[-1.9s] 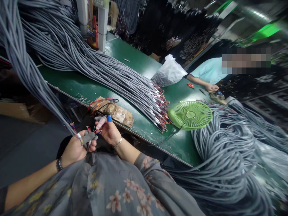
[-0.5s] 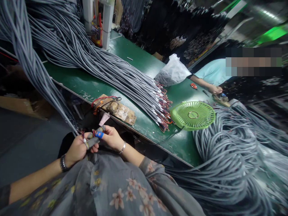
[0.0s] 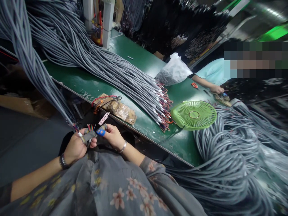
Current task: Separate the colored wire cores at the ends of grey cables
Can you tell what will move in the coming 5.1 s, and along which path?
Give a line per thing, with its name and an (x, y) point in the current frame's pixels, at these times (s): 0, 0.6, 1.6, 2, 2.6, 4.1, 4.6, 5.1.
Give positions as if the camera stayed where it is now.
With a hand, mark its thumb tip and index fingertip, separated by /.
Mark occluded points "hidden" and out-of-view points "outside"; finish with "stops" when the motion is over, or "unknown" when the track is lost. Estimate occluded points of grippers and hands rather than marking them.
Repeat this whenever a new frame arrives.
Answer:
grey cable with colored wire cores: (76, 131) (78, 126) (78, 131) (76, 129) (78, 129) (77, 127) (78, 128) (74, 125)
left hand: (99, 135)/(91, 135) (101, 132)/(96, 131) (100, 136)/(94, 134) (99, 134)/(93, 134) (99, 134)/(94, 134) (102, 132)/(96, 131) (101, 131)/(95, 131) (92, 132)/(88, 130)
right hand: (95, 132)/(100, 133) (106, 111)/(106, 122) (95, 131)/(100, 131) (98, 129)/(101, 129) (94, 128)/(99, 129) (106, 112)/(103, 122) (106, 107)/(101, 116) (103, 110)/(100, 117)

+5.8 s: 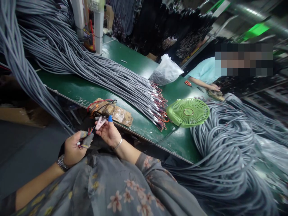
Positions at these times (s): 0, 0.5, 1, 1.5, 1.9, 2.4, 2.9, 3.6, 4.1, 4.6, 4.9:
grey cable with colored wire cores: hidden hidden (71, 145) (68, 145) (67, 139) (68, 138) (68, 139) (69, 139) (68, 138) (67, 138) (67, 136)
left hand: (92, 140)/(90, 138) (93, 136)/(95, 136) (101, 149)/(101, 150) (101, 149)/(98, 151) (98, 142)/(94, 145) (98, 143)/(94, 147) (97, 142)/(94, 148) (99, 145)/(95, 153) (97, 142)/(94, 148) (97, 144)/(93, 149) (95, 144)/(90, 147)
right hand: (104, 112)/(98, 121) (104, 127)/(104, 132) (95, 144)/(98, 144) (96, 146)/(102, 141) (94, 143)/(101, 142) (91, 142)/(94, 137) (90, 139)/(98, 139) (91, 142)/(94, 135) (92, 139)/(99, 134) (91, 138)/(99, 135) (105, 121)/(102, 130)

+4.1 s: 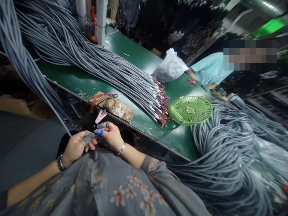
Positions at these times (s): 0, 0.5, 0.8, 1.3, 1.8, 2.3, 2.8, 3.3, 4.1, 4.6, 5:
grey cable with colored wire cores: (67, 130) (66, 130) (67, 128) (70, 123) (71, 124) (69, 125) (68, 125) (66, 126) stops
left hand: (97, 135)/(94, 142) (96, 137)/(93, 142) (95, 137)/(90, 140) (92, 129)/(94, 133) (97, 132)/(95, 134) (97, 129)/(93, 133) (97, 130)/(93, 134) (97, 135)/(92, 139) (97, 132)/(92, 135) (97, 132)/(93, 134) (96, 134)/(89, 136)
right hand: (91, 132)/(98, 128) (90, 131)/(98, 129) (105, 115)/(102, 124) (100, 109)/(95, 118) (100, 108)/(97, 117) (100, 108)/(95, 115) (101, 107)/(96, 116) (100, 110)/(98, 118) (100, 107)/(97, 118) (100, 107)/(97, 118) (99, 109)/(97, 119)

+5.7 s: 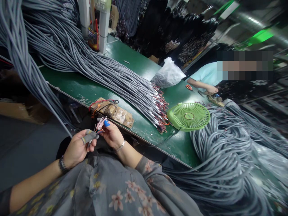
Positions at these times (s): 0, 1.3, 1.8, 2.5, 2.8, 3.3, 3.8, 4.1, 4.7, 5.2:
grey cable with colored wire cores: (68, 132) (67, 133) (69, 140) (67, 138) (66, 134) (67, 132) (68, 132) (67, 133) (69, 131) (70, 132)
left hand: (99, 136)/(94, 138) (95, 138)/(92, 141) (98, 148)/(96, 149) (98, 142)/(94, 147) (98, 140)/(92, 144) (99, 136)/(94, 138) (101, 136)/(95, 140) (99, 139)/(93, 142) (101, 137)/(95, 139) (102, 138)/(95, 140)
right hand: (100, 117)/(100, 125) (103, 114)/(97, 125) (89, 143)/(96, 140) (92, 136)/(98, 137) (105, 118)/(102, 128) (104, 118)/(102, 127) (105, 111)/(99, 122) (103, 112)/(99, 123) (104, 114)/(102, 125) (105, 110)/(98, 121)

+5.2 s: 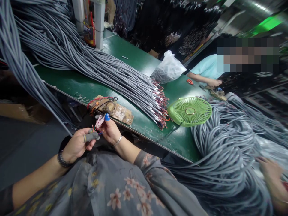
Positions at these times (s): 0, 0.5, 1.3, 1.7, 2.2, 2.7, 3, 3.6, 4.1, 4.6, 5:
left hand: (101, 136)/(94, 138) (98, 136)/(92, 139) (98, 138)/(93, 143) (96, 138)/(91, 139) (96, 138)/(92, 140) (94, 137)/(89, 138) (99, 138)/(93, 140) (99, 135)/(95, 137) (97, 137)/(92, 138) (98, 134)/(94, 136) (96, 138)/(91, 139)
right hand: (104, 108)/(98, 119) (100, 113)/(99, 121) (88, 134)/(97, 134) (92, 135)/(98, 135) (87, 135)/(96, 133) (96, 128)/(102, 131) (99, 118)/(97, 126) (101, 110)/(97, 121) (99, 114)/(98, 123) (99, 112)/(96, 119) (98, 121)/(95, 130)

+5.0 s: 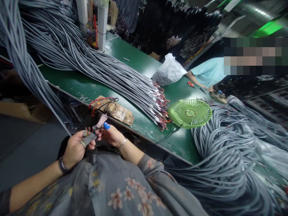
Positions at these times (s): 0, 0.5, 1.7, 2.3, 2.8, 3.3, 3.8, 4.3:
right hand: (99, 121)/(96, 130) (95, 136)/(97, 134) (101, 117)/(100, 125) (104, 110)/(98, 121) (102, 115)/(98, 122) (101, 114)/(98, 121) (94, 134)/(96, 132) (92, 133)/(98, 133)

